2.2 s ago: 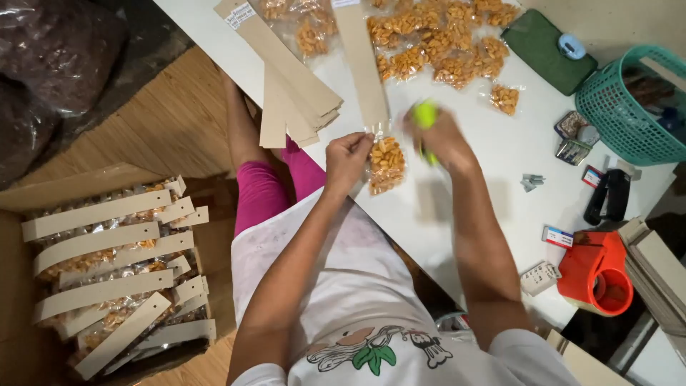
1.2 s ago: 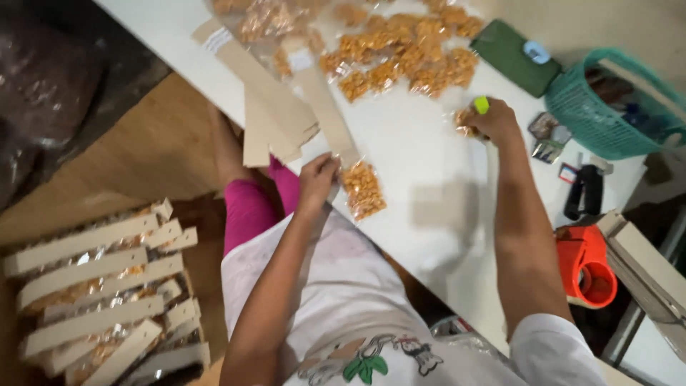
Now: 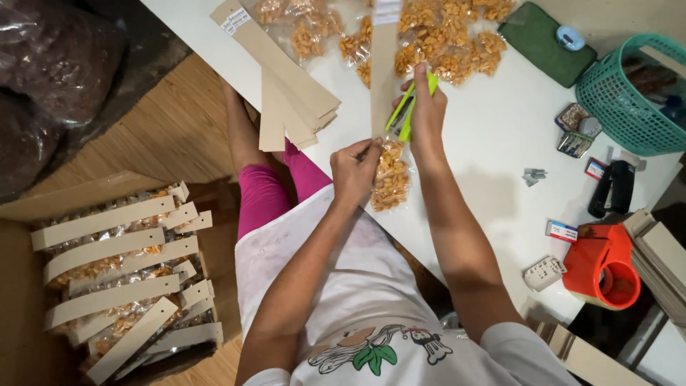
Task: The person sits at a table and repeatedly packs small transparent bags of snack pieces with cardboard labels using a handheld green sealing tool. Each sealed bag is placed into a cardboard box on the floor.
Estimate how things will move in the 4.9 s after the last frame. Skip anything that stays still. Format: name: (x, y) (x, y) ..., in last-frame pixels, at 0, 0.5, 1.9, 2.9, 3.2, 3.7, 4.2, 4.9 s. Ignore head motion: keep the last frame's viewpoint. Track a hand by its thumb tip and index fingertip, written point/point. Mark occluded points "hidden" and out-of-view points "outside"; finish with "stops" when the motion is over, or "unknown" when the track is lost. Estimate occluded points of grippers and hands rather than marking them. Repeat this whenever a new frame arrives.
green stapler: (409, 107) (405, 110) (438, 146) (426, 111) (412, 115) (469, 96) (413, 142) (415, 109)
labelled cardboard strip with snack bags: (385, 94) (387, 100) (346, 131) (391, 114) (397, 114) (361, 131) (368, 127) (396, 124)
small clear snack bag: (390, 157) (391, 163) (371, 167) hidden hidden hidden hidden hidden
small clear snack bag: hidden hidden (416, 160) (392, 163) (394, 166) (378, 162) hidden hidden
small clear snack bag: hidden hidden hidden hidden hidden (438, 118) (377, 155) (400, 159)
left hand: (379, 141)/(377, 164) (385, 140)/(378, 169) (349, 154)/(350, 148) (380, 147)/(385, 158) (385, 146)/(384, 165) (356, 146)/(364, 152) (353, 135)/(361, 143) (387, 138)/(394, 147)
right hand: (422, 65)/(409, 87) (410, 68)/(406, 99) (422, 162)/(433, 148) (437, 71)/(414, 94) (418, 73)/(402, 96) (451, 102)/(473, 92) (383, 156)/(394, 145) (425, 64)/(406, 91)

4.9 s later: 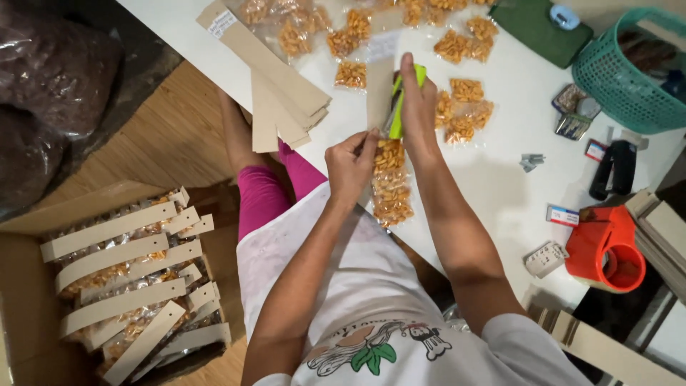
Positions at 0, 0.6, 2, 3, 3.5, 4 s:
green stapler: (401, 102) (410, 94) (397, 94) (407, 129) (419, 92) (395, 96)
labelled cardboard strip with snack bags: (384, 118) (372, 128) (386, 130) (378, 148) (385, 149) (388, 150)
left hand: (375, 132)/(383, 141) (364, 131)/(360, 153) (373, 129)/(381, 127) (357, 134)/(363, 127) (370, 128)/(378, 133) (371, 131)/(377, 149)
right hand: (407, 55)/(391, 84) (390, 69)/(398, 89) (406, 44)/(400, 80) (378, 139)/(388, 131) (434, 52)/(409, 74) (398, 51)/(388, 81)

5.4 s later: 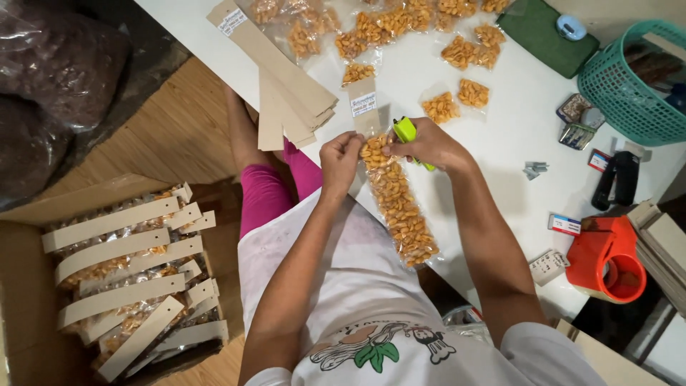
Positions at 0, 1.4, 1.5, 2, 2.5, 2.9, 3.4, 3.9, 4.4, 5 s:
green stapler: (408, 137) (448, 99) (441, 110) (397, 127) (415, 93) (393, 97) (453, 135) (458, 175) (438, 178) (428, 190)
labelled cardboard strip with snack bags: (386, 174) (383, 185) (384, 186) (385, 185) (392, 184) (395, 184) (341, 182) (115, 279) stops
small clear snack bag: (439, 107) (432, 116) (432, 134) (367, 147) (381, 146) (383, 149) (301, 190) hidden hidden hidden
left hand: (362, 137)/(369, 138) (350, 139)/(352, 137) (348, 136)/(348, 133) (342, 117)/(356, 131) (367, 126)/(352, 154) (372, 130)/(374, 149) (274, 187)/(275, 183) (239, 275)/(229, 272) (283, 316)/(278, 309) (261, 299)/(258, 304)
right hand: (387, 151)/(391, 145) (440, 106)/(449, 95) (433, 131)/(448, 108) (368, 138)/(380, 129) (430, 56)/(406, 74) (398, 53)/(384, 84) (446, 103)/(446, 110) (455, 143)/(452, 160) (426, 160)/(423, 166) (410, 177)/(420, 195)

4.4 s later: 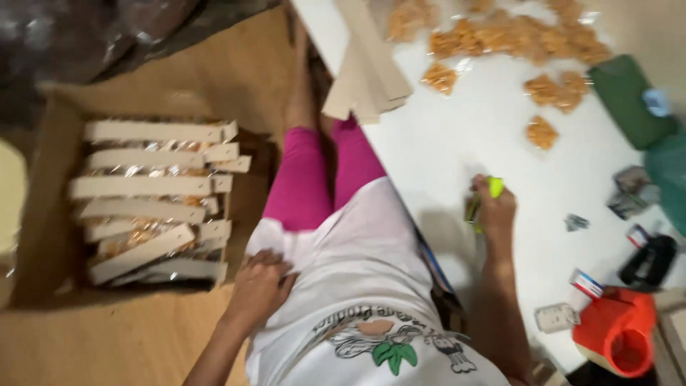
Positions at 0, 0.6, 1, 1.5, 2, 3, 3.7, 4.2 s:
green stapler: (486, 199) (476, 206) (449, 56) outside (443, 35) (460, 134) (468, 146) (506, 136)
labelled cardboard strip with snack bags: (375, 45) (375, 45) (375, 45) (375, 45) (375, 45) (364, 51) (427, 65) (448, 81)
left hand: (296, 277)/(292, 269) (281, 253)/(276, 257) (394, 78)/(365, 80) (375, 71)/(365, 79) (370, 74)/(368, 80) (365, 114)/(360, 98) (421, 137)/(413, 130) (431, 142)/(430, 149)
right hand: (480, 179)/(474, 184) (464, 188)/(466, 209) (440, 63)/(448, 41) outside (440, 52)/(428, 15) (450, 138)/(467, 122) (436, 138)/(452, 127) (533, 102)/(511, 112)

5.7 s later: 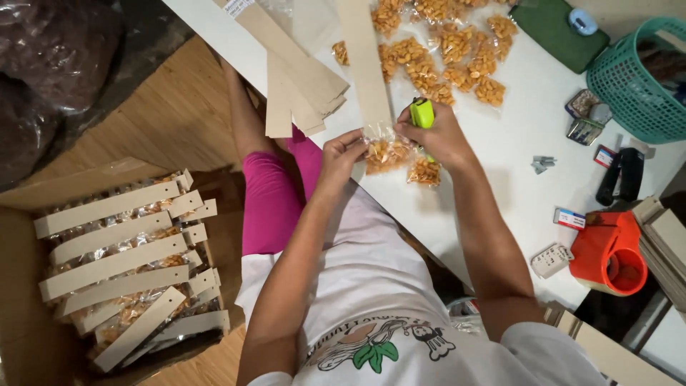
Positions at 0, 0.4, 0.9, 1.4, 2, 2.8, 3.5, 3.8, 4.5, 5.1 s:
green stapler: (422, 118) (426, 126) (435, 110) (454, 147) (419, 127) (416, 109) (446, 121) (408, 133) (429, 106) (413, 113)
labelled cardboard strip with snack bags: (367, 73) (377, 72) (427, 79) (349, 88) (370, 79) (399, 88) (349, 96) (353, 99) (379, 103) (395, 101)
small clear snack bag: (388, 151) (390, 153) (407, 161) (379, 161) hidden hidden hidden hidden hidden hidden
small clear snack bag: (424, 172) (424, 172) (423, 172) (423, 172) (387, 153) (394, 162) (374, 159) hidden hidden hidden
small clear snack bag: hidden hidden hidden hidden hidden hidden (426, 143) (373, 154) (384, 165) (398, 170)
left hand: (368, 142)/(370, 131) (376, 132)/(376, 129) (400, 142)/(401, 150) (361, 142)/(358, 131) (371, 138)/(374, 135) (383, 146)/(390, 146) (354, 143)/(357, 137) (354, 146)/(358, 138) (373, 144)/(376, 144) (385, 149)/(389, 159)
right hand: (398, 128)/(400, 120) (400, 125)/(400, 119) (450, 65)/(423, 67) (434, 159)/(445, 159) (391, 129)/(397, 126) (419, 68)/(399, 70) (433, 137)/(437, 127) (388, 145)/(388, 129) (435, 72)/(418, 89) (417, 77)/(400, 91)

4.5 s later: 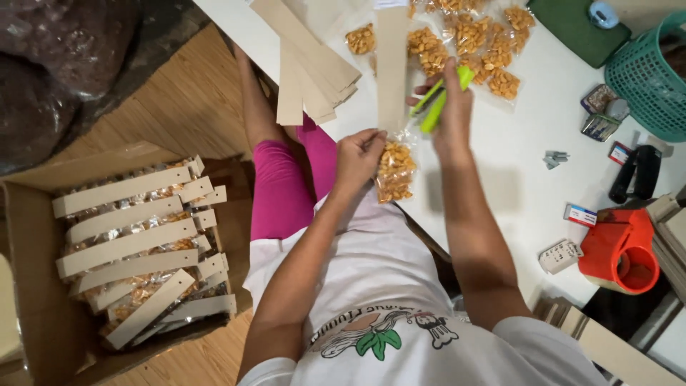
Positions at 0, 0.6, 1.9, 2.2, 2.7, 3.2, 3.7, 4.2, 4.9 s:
green stapler: (443, 98) (426, 105) (434, 100) (433, 107) (435, 90) (491, 77) (486, 104) (445, 103) (456, 83)
labelled cardboard strip with snack bags: (392, 94) (409, 93) (391, 89) (391, 90) (414, 92) (380, 110) (391, 109) (393, 103) (420, 101)
small clear snack bag: (504, 84) (504, 84) (504, 84) (504, 84) (504, 84) (474, 108) (443, 135) (405, 144) (421, 144)
small clear snack bag: (396, 157) (409, 161) hidden hidden hidden hidden hidden hidden hidden
small clear snack bag: (455, 87) (455, 87) (401, 139) (401, 139) (415, 144) (396, 144) (399, 148) hidden hidden
left hand: (384, 136)/(388, 135) (397, 140)/(400, 150) (375, 121)/(385, 116) (391, 120)/(395, 121) (406, 123)/(412, 128) (379, 126)/(384, 132) (383, 125)/(381, 116) (364, 106)/(380, 118) (411, 120)/(413, 130)
right hand: (450, 62)/(432, 81) (431, 68)/(414, 82) (409, 108)/(413, 95) (407, 108)/(413, 102) (454, 46)/(426, 67) (476, 83)/(497, 74) (455, 118)/(461, 102) (416, 112)/(422, 97) (473, 39)/(446, 64)

